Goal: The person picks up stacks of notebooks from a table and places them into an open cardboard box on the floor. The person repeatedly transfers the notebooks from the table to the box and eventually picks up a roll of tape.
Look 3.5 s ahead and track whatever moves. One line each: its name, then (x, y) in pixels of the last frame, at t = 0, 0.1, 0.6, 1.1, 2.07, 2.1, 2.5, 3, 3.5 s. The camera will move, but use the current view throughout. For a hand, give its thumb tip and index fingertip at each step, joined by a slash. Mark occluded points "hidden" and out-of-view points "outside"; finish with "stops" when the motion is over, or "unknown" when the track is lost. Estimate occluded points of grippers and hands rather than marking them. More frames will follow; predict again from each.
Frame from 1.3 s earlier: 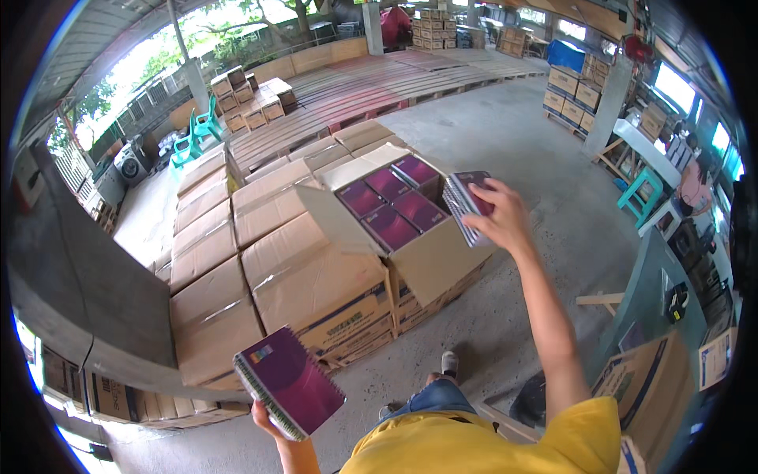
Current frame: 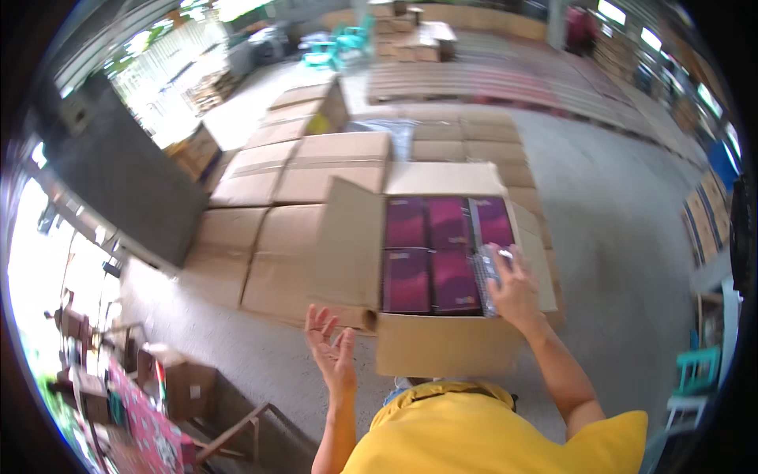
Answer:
stack of purple spiral notebooks: (488, 280) (502, 273) hidden hidden hidden hidden hidden hidden hidden
green plastic basket with tape roll: hidden hidden (113, 388) (113, 388) (113, 388) (113, 388) (117, 386) (119, 380) (210, 357)
left hand: (355, 330)/(317, 305) (349, 341)/(309, 320) (331, 366)/(294, 353) (222, 388)/(205, 380) unknown
right hand: (492, 282)/(498, 248) (499, 278)/(505, 251) (506, 246)/(510, 224) (240, 398)/(223, 374) (116, 385)/(105, 378) (115, 384)/(104, 377) (117, 384)/(109, 384) (120, 375)/(110, 372) (211, 353)/(204, 333)

